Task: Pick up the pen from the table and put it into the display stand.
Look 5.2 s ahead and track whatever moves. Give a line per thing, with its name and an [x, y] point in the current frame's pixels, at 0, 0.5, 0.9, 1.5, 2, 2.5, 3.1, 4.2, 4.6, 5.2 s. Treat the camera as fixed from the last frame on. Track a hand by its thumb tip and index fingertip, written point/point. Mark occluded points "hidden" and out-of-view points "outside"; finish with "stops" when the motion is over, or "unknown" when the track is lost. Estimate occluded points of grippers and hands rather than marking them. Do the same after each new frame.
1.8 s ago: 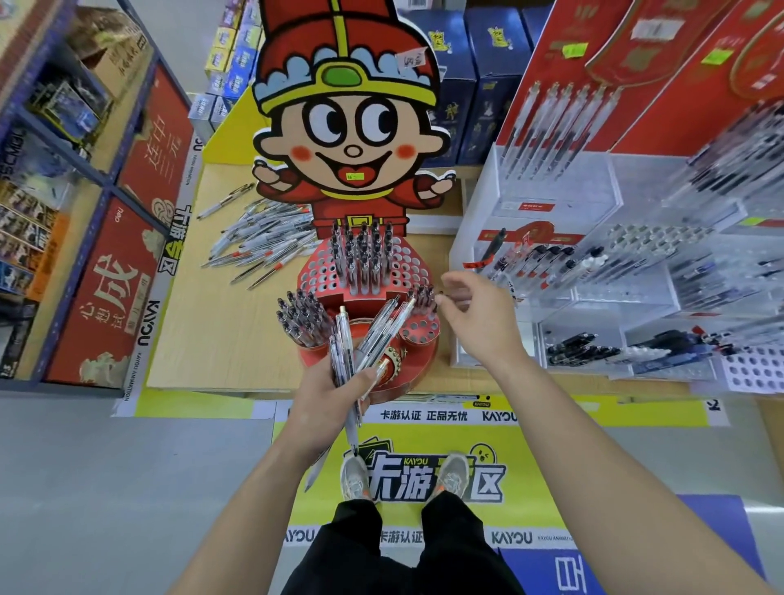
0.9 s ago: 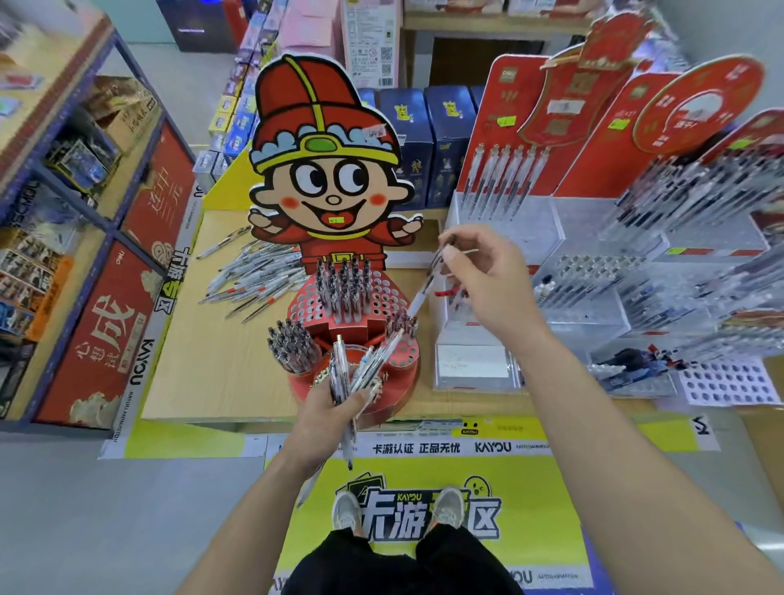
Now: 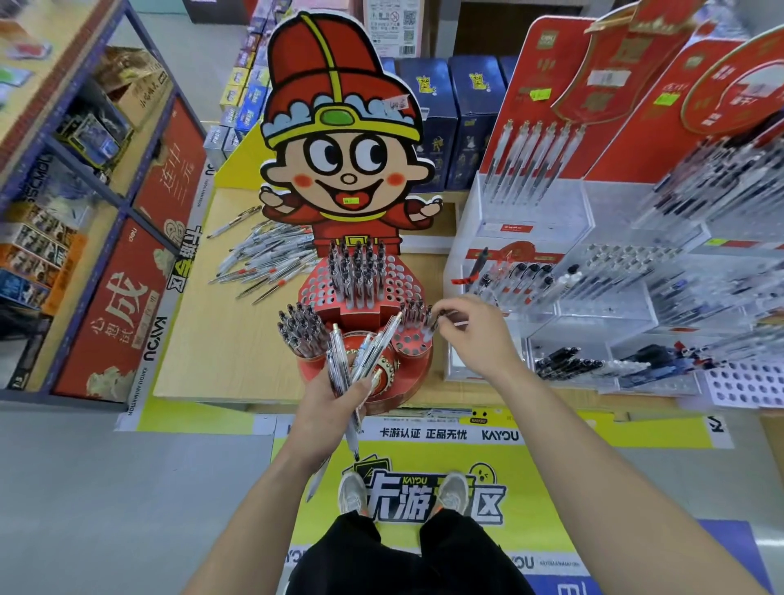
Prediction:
bunch of pens: [350, 372] [344, 370] [353, 365] [407, 353] [460, 253] [475, 230] [478, 220] [488, 240] [525, 276] [746, 361]
clear gel pen: hidden hidden hidden [489, 263] [612, 146] [611, 146] [576, 163] stops
white gel pen: hidden hidden hidden hidden hidden hidden hidden [558, 193] [674, 222] outside
left hand: [369, 376]/[369, 374] [363, 373]/[365, 368] [373, 368]/[375, 360] [431, 359]/[428, 364] [487, 248]/[495, 246] [501, 227]/[508, 217] [506, 215]/[511, 198] [518, 249]/[526, 236] [553, 285]/[542, 295] [775, 376]/[763, 385]
right hand: [442, 321]/[428, 315] [432, 325]/[429, 318] [430, 317]/[431, 308] [507, 231]/[511, 213] [636, 123]/[645, 101] [639, 122]/[646, 103] [596, 142]/[596, 125] [591, 144]/[602, 138] [709, 170]/[712, 159] outside

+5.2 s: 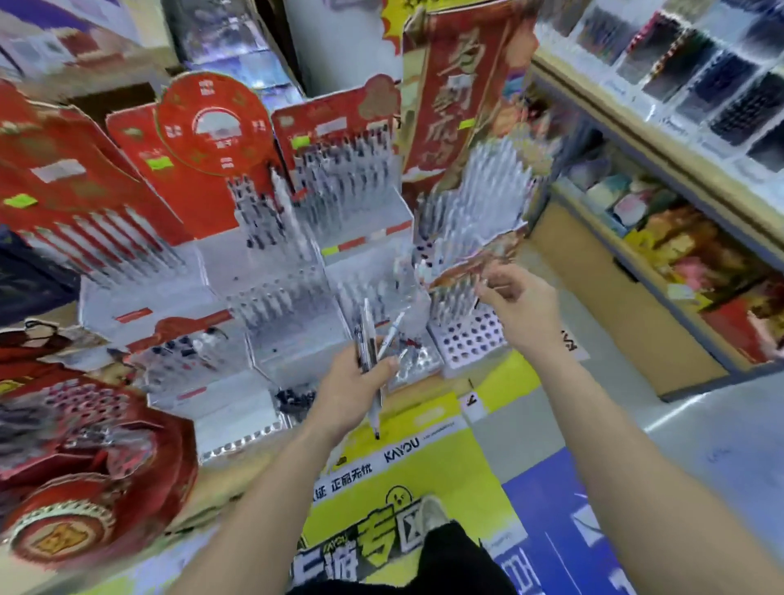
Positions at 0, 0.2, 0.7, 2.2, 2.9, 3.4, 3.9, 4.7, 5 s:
bunch of pens: [370, 352] [386, 347] [394, 348] [391, 361] [390, 354] [392, 346] [390, 343] [367, 339] [320, 338]
white gel pen: hidden hidden hidden [408, 337] [488, 298] [477, 300] [476, 303] [465, 312] hidden
left hand: [396, 356]/[392, 368] [410, 348]/[408, 358] [419, 345]/[420, 344] [415, 363]/[412, 370] [408, 347]/[413, 345] [411, 339]/[416, 337] [409, 340]/[419, 338] [389, 337]/[394, 331] [341, 329]/[349, 322]
right hand: [476, 286]/[482, 279] [474, 293]/[476, 285] [474, 294]/[475, 288] [407, 321]/[403, 308] [491, 272]/[494, 273] [478, 287]/[481, 284] [478, 291]/[483, 291] [463, 307]/[466, 309] [465, 298]/[474, 295]

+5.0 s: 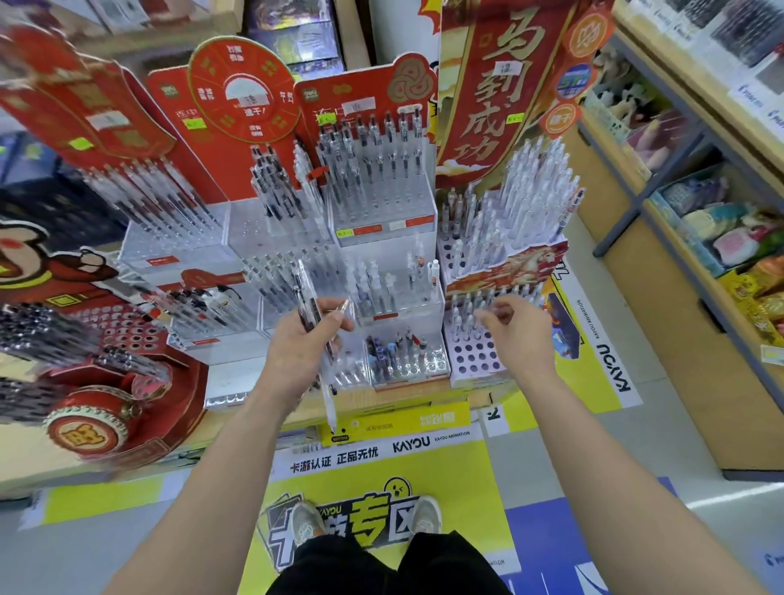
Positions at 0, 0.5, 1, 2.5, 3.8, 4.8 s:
bunch of pens: [312, 317] [282, 295] [214, 299] [356, 341] [400, 348] [373, 353]
white gel pen: [327, 395] [309, 363] [317, 339] [448, 299] [498, 324] hidden
left hand: [336, 312]/[345, 307] [303, 286]/[311, 280] [240, 291]/[246, 286] [379, 341]/[382, 343] [416, 347]/[426, 344] [393, 346]/[407, 347]
right hand: [480, 309]/[493, 307] [312, 378]/[313, 360] [333, 371]/[323, 365] [458, 271]/[456, 286] [501, 327]/[501, 319] [394, 326]/[396, 334]

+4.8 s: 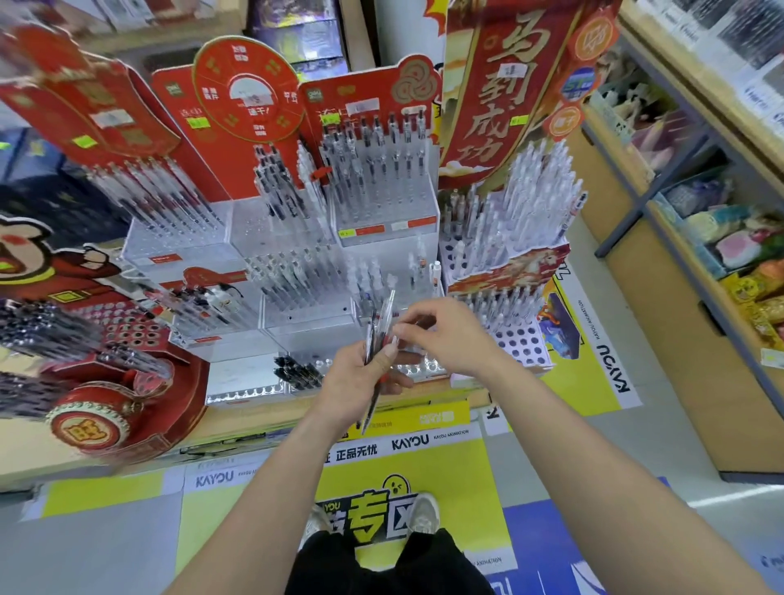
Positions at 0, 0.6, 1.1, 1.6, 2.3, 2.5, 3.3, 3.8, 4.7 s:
bunch of pens: [372, 353] [298, 329] [159, 297] [127, 255] [124, 249] [122, 248] [129, 269] [106, 269] [58, 263]
clear gel pen: [386, 319] [344, 291] [190, 188] [189, 166] [198, 186] stops
clear gel pen: hidden hidden hidden hidden hidden hidden [116, 242] [51, 214] [75, 189]
left hand: [393, 346]/[406, 347] [311, 339]/[325, 341] [165, 303]/[193, 315] [118, 263]/[150, 279] [118, 261]/[149, 272] [116, 261]/[146, 271] [137, 268]/[140, 270] [97, 265]/[114, 266] [54, 271]/[72, 265]
right hand: [394, 327]/[395, 335] [337, 261]/[332, 245] [172, 150]/[158, 148] [174, 133]/[165, 124] [187, 163]/[179, 155] [182, 162]/[187, 155] [104, 223]/[103, 223] [41, 189]/[35, 181] [70, 176]/[70, 161]

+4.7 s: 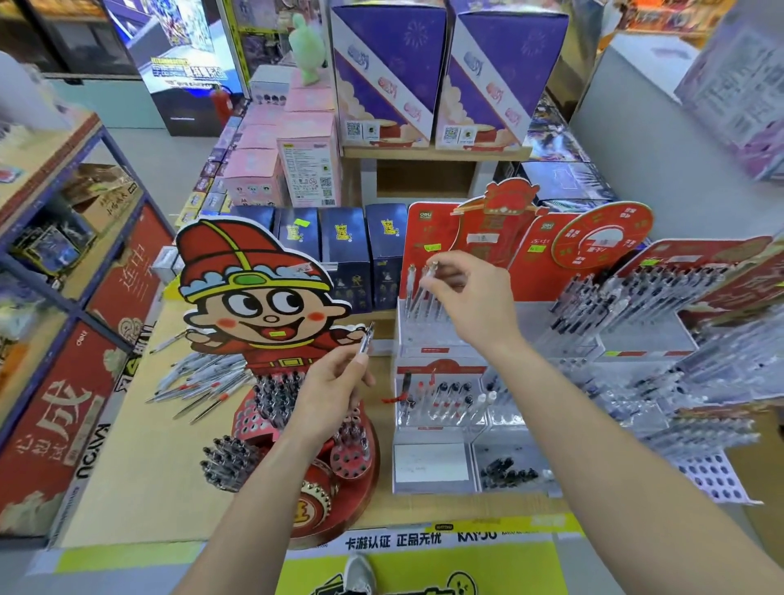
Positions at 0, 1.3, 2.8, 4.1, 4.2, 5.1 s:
clear gel pen: hidden [381, 352] [342, 450] [337, 443] [338, 443] hidden
left hand: [361, 354]/[374, 350] [370, 367]/[380, 367] [302, 508]/[298, 459] [300, 511]/[297, 459] [301, 510]/[298, 459] [113, 399]/[106, 361]
right hand: [426, 277]/[425, 263] [384, 338]/[388, 329] [342, 442]/[348, 431] [337, 445]/[344, 443] [337, 445]/[345, 442] [129, 392]/[164, 348]

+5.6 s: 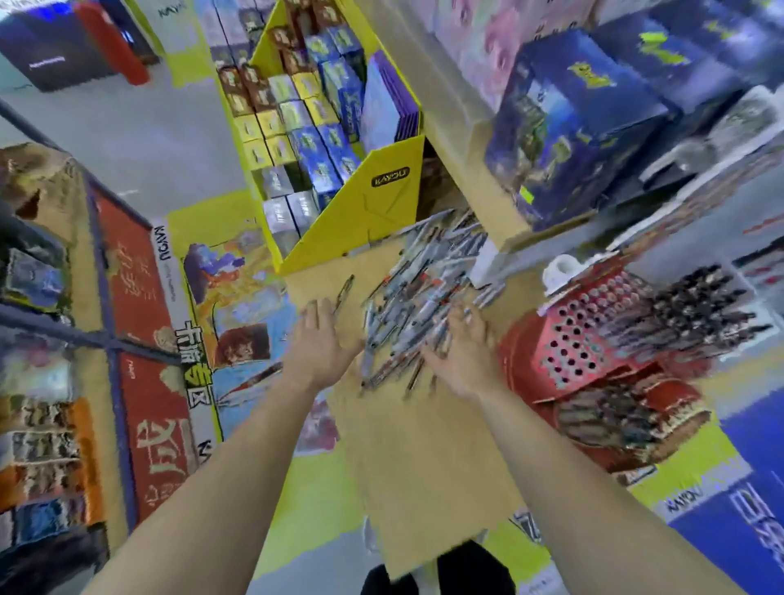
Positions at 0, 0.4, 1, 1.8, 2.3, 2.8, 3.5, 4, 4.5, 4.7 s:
pile of pens: [419, 294] [413, 293] [412, 306] [414, 315] [409, 300] [412, 296] [410, 298] [410, 298] [411, 294] [409, 291]
left hand: [363, 334]/[321, 296] [390, 330]/[360, 292] [398, 371]/[364, 317] [387, 411]/[363, 336] [390, 362]/[373, 307] [398, 315]/[389, 283] [385, 310]/[388, 283] [397, 327]/[385, 285] [401, 326]/[399, 295] [393, 316]/[395, 291]
right hand: [421, 345]/[458, 304] [408, 314]/[428, 282] [399, 296]/[421, 262] [423, 365]/[461, 336] [412, 356]/[452, 337] [410, 349]/[449, 334] [400, 347]/[439, 328] [391, 353]/[428, 329] [390, 346]/[425, 325] [391, 338]/[428, 319]

